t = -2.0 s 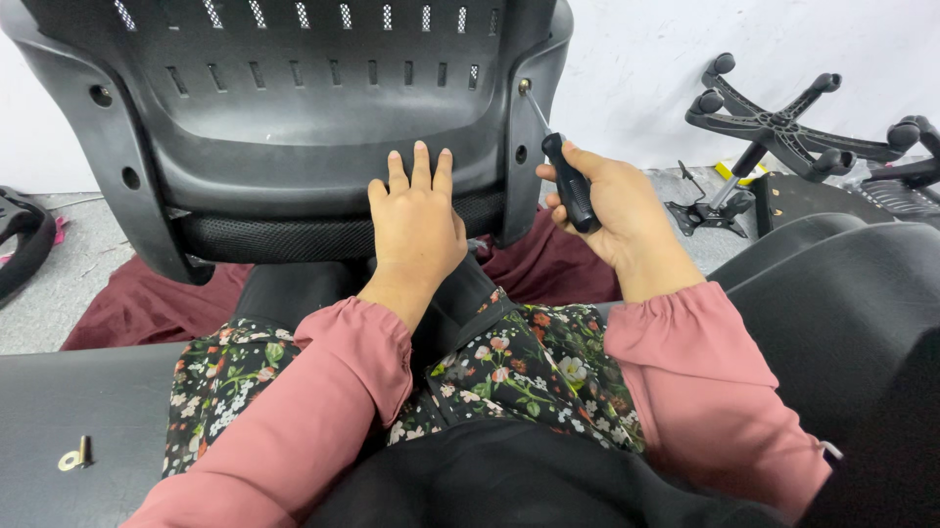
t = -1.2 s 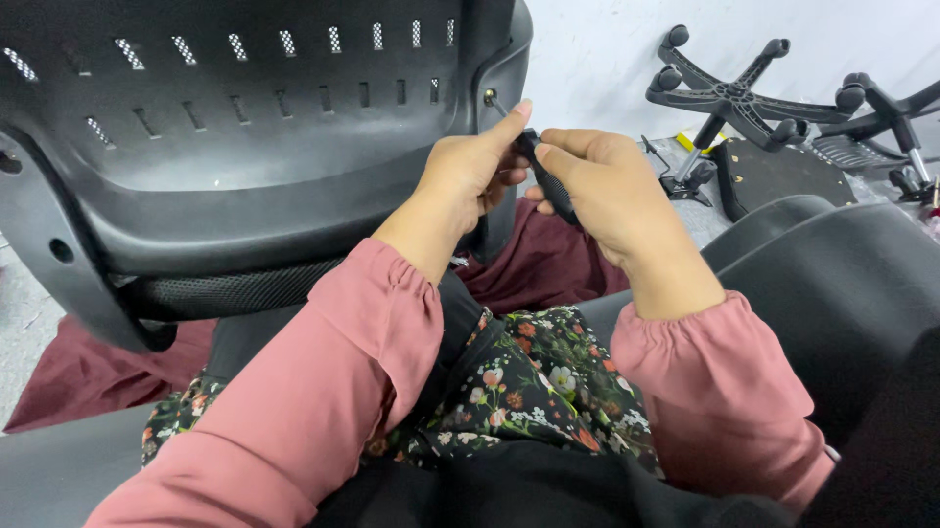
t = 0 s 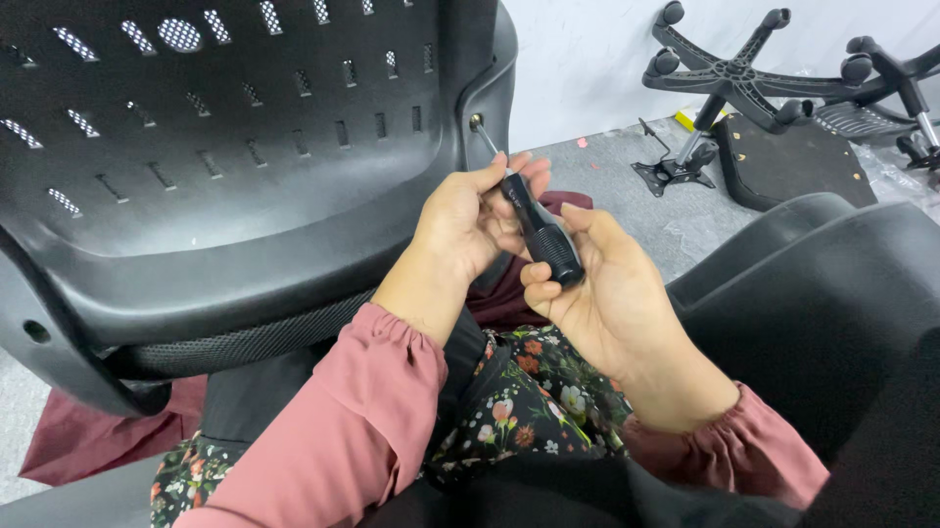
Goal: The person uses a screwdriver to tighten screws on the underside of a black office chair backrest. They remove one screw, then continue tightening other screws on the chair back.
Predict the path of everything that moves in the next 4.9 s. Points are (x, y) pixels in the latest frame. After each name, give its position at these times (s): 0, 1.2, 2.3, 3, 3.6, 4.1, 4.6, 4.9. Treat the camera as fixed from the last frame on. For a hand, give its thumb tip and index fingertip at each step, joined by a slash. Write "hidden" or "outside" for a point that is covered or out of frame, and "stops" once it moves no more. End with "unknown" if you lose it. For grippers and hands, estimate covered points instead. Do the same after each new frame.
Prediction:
left hand: (499, 154)/(528, 158) (512, 147)/(510, 173) (509, 132)/(514, 164) (502, 126)/(500, 155) (505, 131)/(514, 156) (522, 147)/(514, 172) (512, 134)/(520, 157) (471, 128)/(452, 126)
right hand: (569, 206)/(534, 213) (516, 245)/(525, 198) (562, 207)/(506, 205) (570, 207)/(515, 198) (554, 202)/(503, 213) (540, 237)/(546, 216) (570, 209)/(533, 211) (526, 211)/(514, 181)

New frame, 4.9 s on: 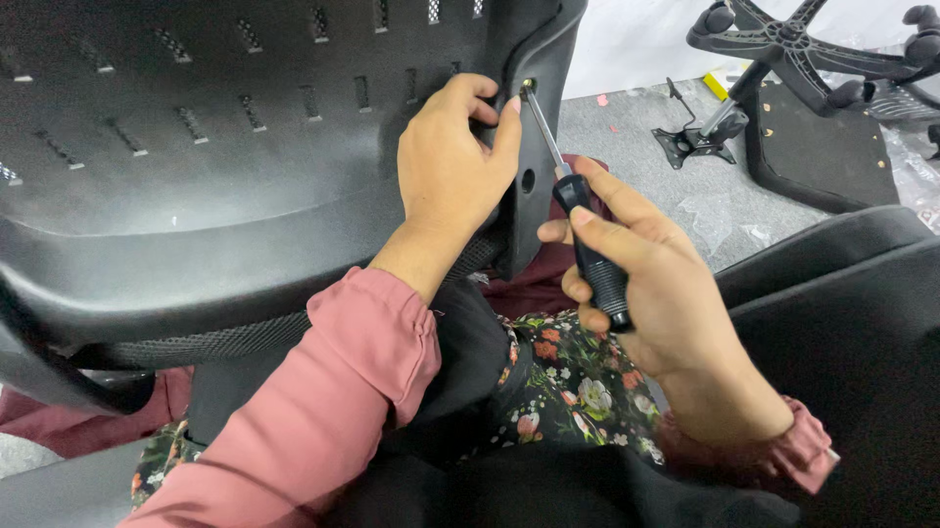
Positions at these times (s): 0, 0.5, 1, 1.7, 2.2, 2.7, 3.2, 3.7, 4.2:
black-handled screwdriver: (579, 214) (599, 219) (614, 198) (599, 217) (574, 221) (562, 221) (550, 226) (567, 228) (587, 203)
left hand: (516, 101)/(491, 95) (534, 129)/(505, 108) (515, 76)/(506, 128) (545, 105)/(544, 132) (554, 110)/(557, 138) (560, 114)/(553, 145) (549, 109)/(546, 134) (545, 112)/(555, 139) (580, 141)/(556, 175)
right hand: (579, 217)/(563, 175) (627, 223)/(590, 183) (611, 239)/(612, 166) (644, 212)/(567, 198) (570, 246)/(575, 196) (553, 256)/(573, 185) (587, 232)/(548, 215) (617, 217)/(559, 208) (583, 234)/(590, 180)

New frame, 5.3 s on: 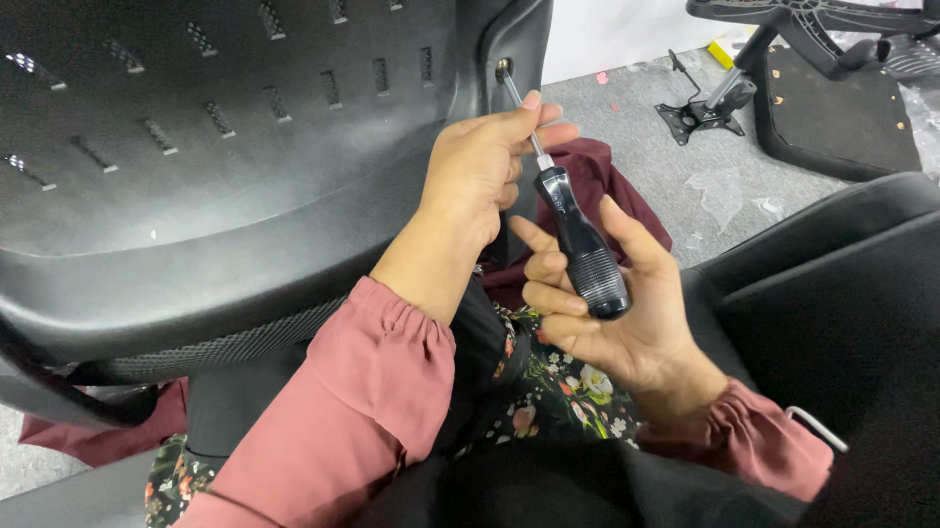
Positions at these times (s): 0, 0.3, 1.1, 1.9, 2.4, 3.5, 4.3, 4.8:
black-handled screwdriver: (560, 199) (568, 197) (574, 180) (566, 192) (553, 202) (566, 190) (598, 170) (621, 160)
left hand: (537, 98)/(556, 117) (537, 101)/(554, 124) (498, 80)/(541, 107) (532, 81)/(531, 113) (538, 91)/(540, 120) (545, 88)/(542, 124) (510, 119)/(488, 66) (510, 116)/(492, 77)
right hand: (597, 209)/(528, 233) (613, 209)/(570, 213) (620, 183)/(544, 172) (612, 197)/(540, 178) (601, 193)/(537, 191) (615, 196)/(578, 212) (595, 205)/(601, 137) (679, 151)/(608, 175)

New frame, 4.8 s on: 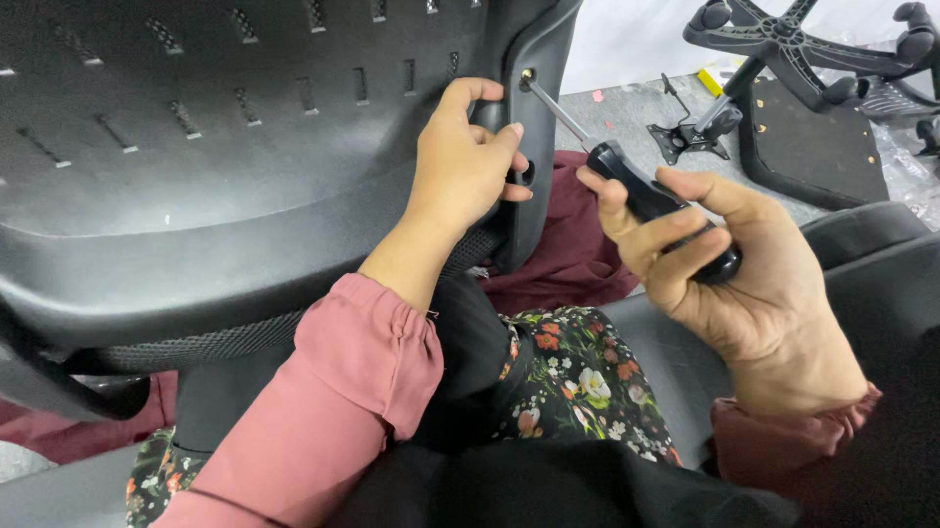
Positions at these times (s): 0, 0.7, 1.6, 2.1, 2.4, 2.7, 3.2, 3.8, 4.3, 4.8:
black-handled screwdriver: (624, 176) (595, 194) (600, 177) (605, 176) (599, 172) (603, 180) (616, 174) (583, 194) (597, 179) (591, 191)
left hand: (517, 131)/(500, 94) (511, 126)/(502, 104) (497, 9)/outside (469, 64)/outside (465, 72)/outside (467, 84)/outside (470, 84)/outside (496, 46)/outside (472, 67)/outside (465, 72)/outside
right hand: (679, 170)/(612, 190) (604, 220)/(586, 178) (647, 176)/(596, 179) (656, 176)/(602, 190) (606, 211)/(609, 166) (656, 179)/(613, 154) (669, 171)/(615, 186) (578, 218)/(585, 179) (627, 169)/(582, 152) (633, 191)/(593, 178)

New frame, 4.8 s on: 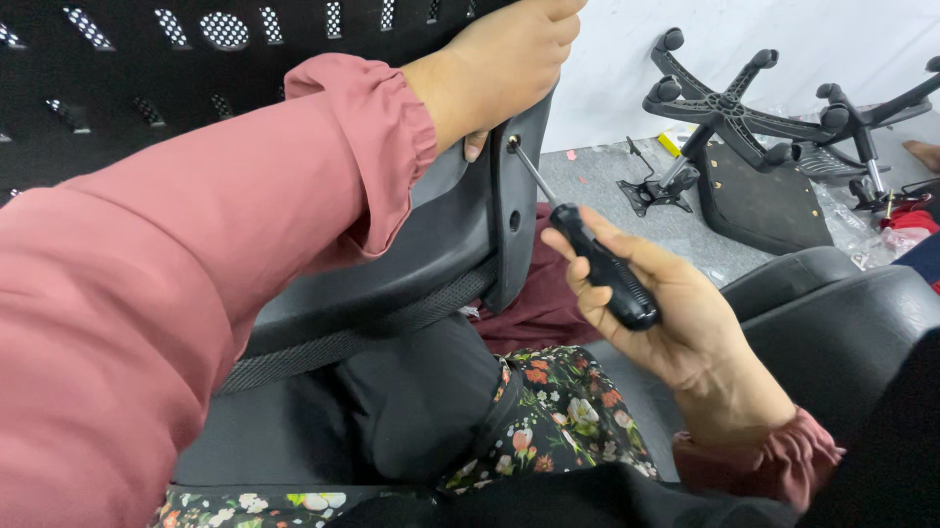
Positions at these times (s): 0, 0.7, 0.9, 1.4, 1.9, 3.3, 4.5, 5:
black-handled screwdriver: (577, 235) (572, 238) (570, 259) (586, 200) (548, 176) (555, 241) stops
left hand: (458, 130)/(508, 65) (459, 130)/(508, 67) (458, 130)/(507, 69) (481, 121)/(517, 63) (483, 168)/(476, 138) (501, 156)/(479, 149) stops
right hand: (614, 234)/(578, 222) (576, 275)/(582, 225) (566, 292)/(557, 259) (546, 197)/(541, 186) (521, 183)/(519, 147) (551, 267)/(564, 238) (548, 266)/(553, 246) (548, 268)/(552, 248)

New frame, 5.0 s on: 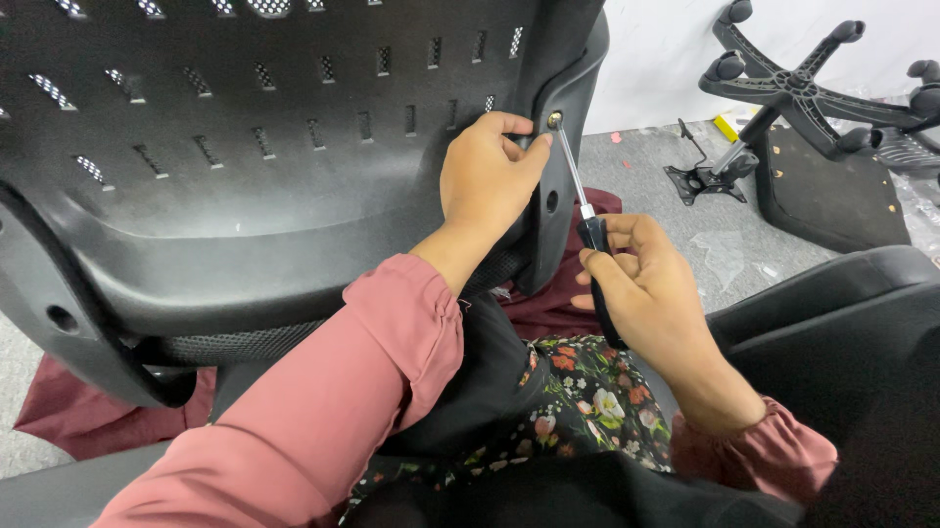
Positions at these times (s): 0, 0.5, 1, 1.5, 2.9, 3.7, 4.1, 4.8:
black-handled screwdriver: (592, 232) (592, 232) (598, 240) (624, 209) (458, 236) (395, 336) (408, 338) (407, 347)
brass screw: (555, 117) (555, 117) (553, 128) (544, 106) (397, 230) (342, 360) (357, 361) (361, 382)
left hand: (548, 141)/(526, 132) (552, 149)/(540, 105) (556, 136)/(549, 131) (517, 102)/(525, 132) (362, 271)/(348, 244) outside outside outside
right hand: (588, 254)/(593, 233) (590, 258)/(595, 235) (600, 265)/(603, 238) (614, 195)/(606, 194) (423, 233)/(443, 210) (361, 355)/(374, 318) (373, 354)/(387, 322) (368, 372)/(385, 343)

